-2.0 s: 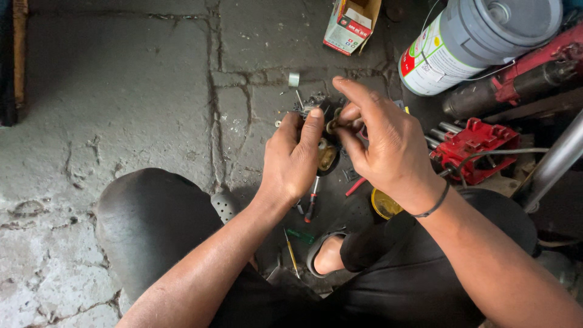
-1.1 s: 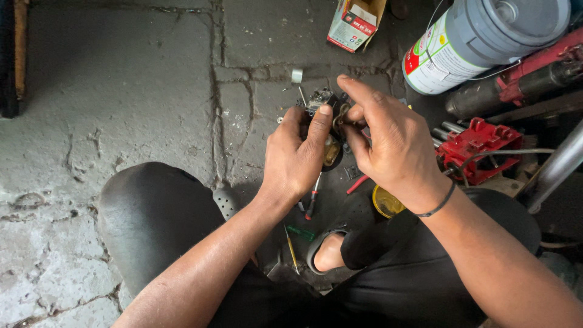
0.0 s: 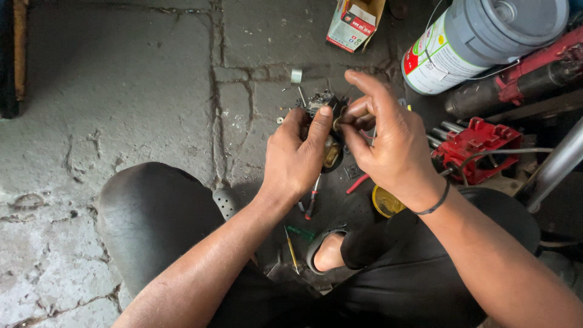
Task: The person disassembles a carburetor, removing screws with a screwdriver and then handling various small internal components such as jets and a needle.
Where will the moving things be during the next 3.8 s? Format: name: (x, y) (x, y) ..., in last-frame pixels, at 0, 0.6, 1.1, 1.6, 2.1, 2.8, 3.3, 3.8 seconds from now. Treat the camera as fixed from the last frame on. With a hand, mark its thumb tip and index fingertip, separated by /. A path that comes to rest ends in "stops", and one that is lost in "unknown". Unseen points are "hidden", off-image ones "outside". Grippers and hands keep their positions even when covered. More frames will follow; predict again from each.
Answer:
black carburetor body with brass-colored chambers: (324, 128) (326, 127) (317, 111) (315, 96) (308, 94) (291, 87) (279, 90) (277, 100)
left hand: (327, 110)/(313, 132) (327, 110)/(313, 128) (334, 127)/(307, 115) (301, 122)/(302, 73) (319, 110)/(306, 87) (280, 72)/(293, 76) (266, 73)/(285, 77) (265, 81)/(277, 85)
right hand: (343, 127)/(350, 73) (343, 125)/(359, 72) (369, 113)/(386, 67) (353, 128)/(345, 103) (366, 118)/(356, 99) (374, 116)/(373, 100) (313, 173)/(319, 171) (312, 166)/(319, 166)

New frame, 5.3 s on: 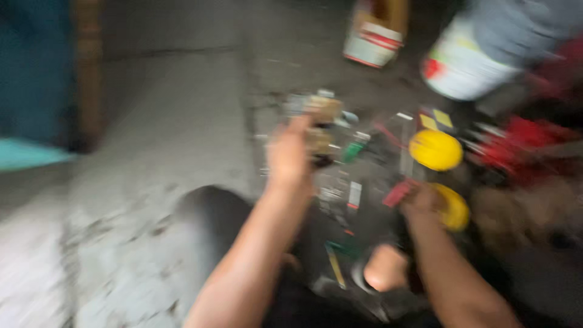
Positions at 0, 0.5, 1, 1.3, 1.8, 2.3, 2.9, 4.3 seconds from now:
black carburetor body with brass-colored chambers: (315, 128) (332, 152) (337, 161) (340, 166) (354, 168) (364, 153) (351, 152) (357, 153)
left hand: (305, 117)/(315, 120) (336, 140)/(329, 144) (341, 157)/(333, 157) (344, 154)/(334, 155) (351, 154)/(349, 155) (362, 142)/(358, 149) (352, 139)/(345, 146) (359, 146)/(349, 149)
right hand: (405, 169)/(402, 173) (310, 140)/(311, 141) (338, 164)/(341, 156) (325, 169)/(322, 148) (398, 190)/(376, 153) (405, 163)/(387, 121) (390, 165)/(369, 117) (408, 139)/(401, 131)

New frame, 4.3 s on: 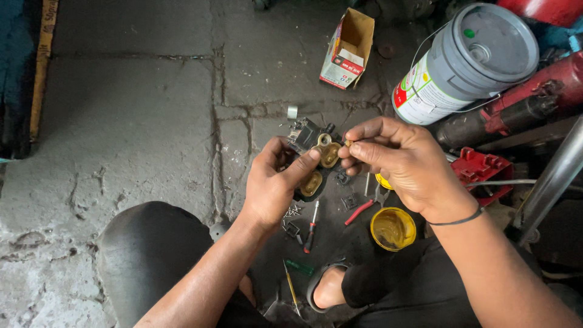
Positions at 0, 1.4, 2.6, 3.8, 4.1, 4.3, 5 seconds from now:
black carburetor body with brass-colored chambers: (312, 159) (307, 161) (328, 140) hidden hidden hidden (266, 111)
left hand: (313, 153)/(304, 155) (259, 127)/(303, 131) (239, 111)/(311, 86) (389, 120)/(393, 115) (252, 74)/(265, 80) (227, 82)/(245, 90) (260, 90)/(259, 98)
right hand: (359, 148)/(353, 140) (306, 177)/(312, 142) (335, 144)/(335, 125) unknown

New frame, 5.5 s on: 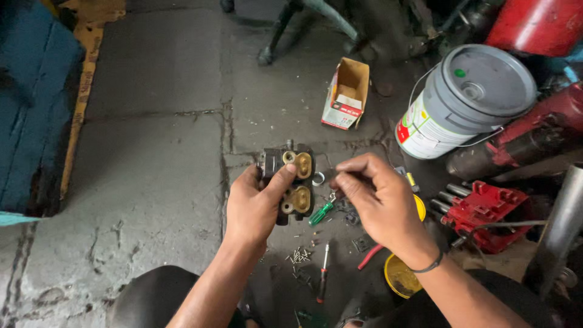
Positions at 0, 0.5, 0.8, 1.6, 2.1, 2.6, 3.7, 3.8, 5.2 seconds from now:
black carburetor body with brass-colored chambers: (291, 182) (297, 187) (305, 191) (307, 192) (309, 194) (309, 195) (311, 198) (311, 198) (294, 194)
small brass jet: hidden hidden (349, 183) (357, 173) (359, 175) (357, 175) (349, 182) (351, 180) hidden
left hand: (291, 168)/(287, 174) (300, 172)/(294, 172) (309, 182)/(303, 178) (309, 185)/(305, 179) (313, 187)/(303, 187) (311, 189)/(303, 186) (316, 192)/(307, 188) (316, 193)/(304, 193) (296, 183)/(289, 184)
right hand: (344, 179)/(341, 172) (348, 183)/(338, 172) (357, 186)/(350, 175) (367, 179)/(353, 165) (367, 181)/(357, 169) (369, 179)/(361, 171) (362, 182)/(352, 177) (365, 182)/(355, 175) (355, 188)/(355, 143)

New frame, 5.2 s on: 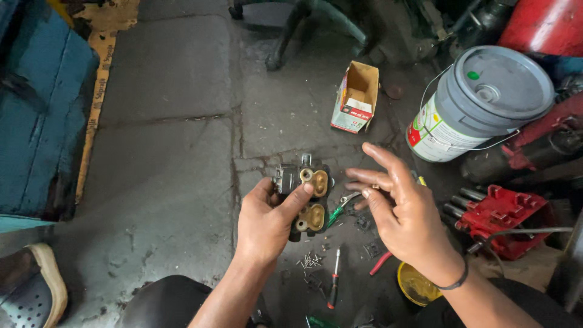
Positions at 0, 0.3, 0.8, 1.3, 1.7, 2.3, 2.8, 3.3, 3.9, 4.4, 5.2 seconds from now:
black carburetor body with brass-colored chambers: (305, 198) (308, 197) (308, 195) (309, 194) (311, 193) (309, 193) (309, 195) (300, 193) (296, 192) (296, 190) (294, 198)
small brass jet: hidden hidden hidden hidden hidden hidden hidden hidden (391, 179) (377, 177) (354, 173)
left hand: (307, 186)/(300, 187) (310, 185)/(303, 187) (281, 166)/(305, 179) (301, 179)/(309, 182) (294, 170)/(308, 183) (299, 180)/(307, 183) (301, 183)/(303, 184) (291, 181)/(293, 181) (291, 178)/(290, 171) (290, 176)/(286, 180) (290, 183)/(286, 178)
right hand: (368, 191)/(367, 145) (367, 186)/(358, 165) (377, 177)/(358, 170) (376, 174)/(370, 171) (377, 173)/(370, 173) (375, 176)/(368, 175) (372, 183)/(366, 179) (378, 169)/(371, 173) (388, 179)/(382, 160) (385, 165)/(378, 162) (367, 178)/(350, 167)

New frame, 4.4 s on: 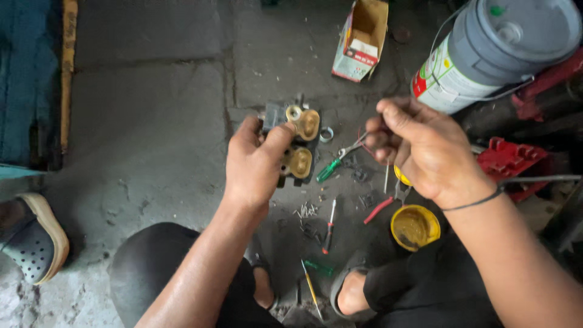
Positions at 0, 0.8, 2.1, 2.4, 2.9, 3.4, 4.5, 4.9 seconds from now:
black carburetor body with brass-colored chambers: (294, 142) (292, 150) (301, 156) (297, 156) (292, 152) (297, 150) (302, 153) (301, 155)
small brass jet: (384, 126) (359, 122) (357, 123) (350, 119) (339, 113) hidden (320, 128) (310, 135)
left hand: (287, 126)/(283, 132) (287, 133)/(282, 129) (292, 139)/(287, 136) (291, 140)/(283, 142) (284, 137)/(278, 136) (287, 139)/(278, 137) (301, 145)/(285, 130) (305, 149)/(283, 131)
right hand: (393, 112)/(385, 110) (373, 126)/(355, 114) (371, 122)/(358, 117) (357, 115)/(342, 115) (351, 117)/(338, 112) (353, 110)/(345, 105) (327, 126)/(326, 117) (316, 137)/(318, 126)

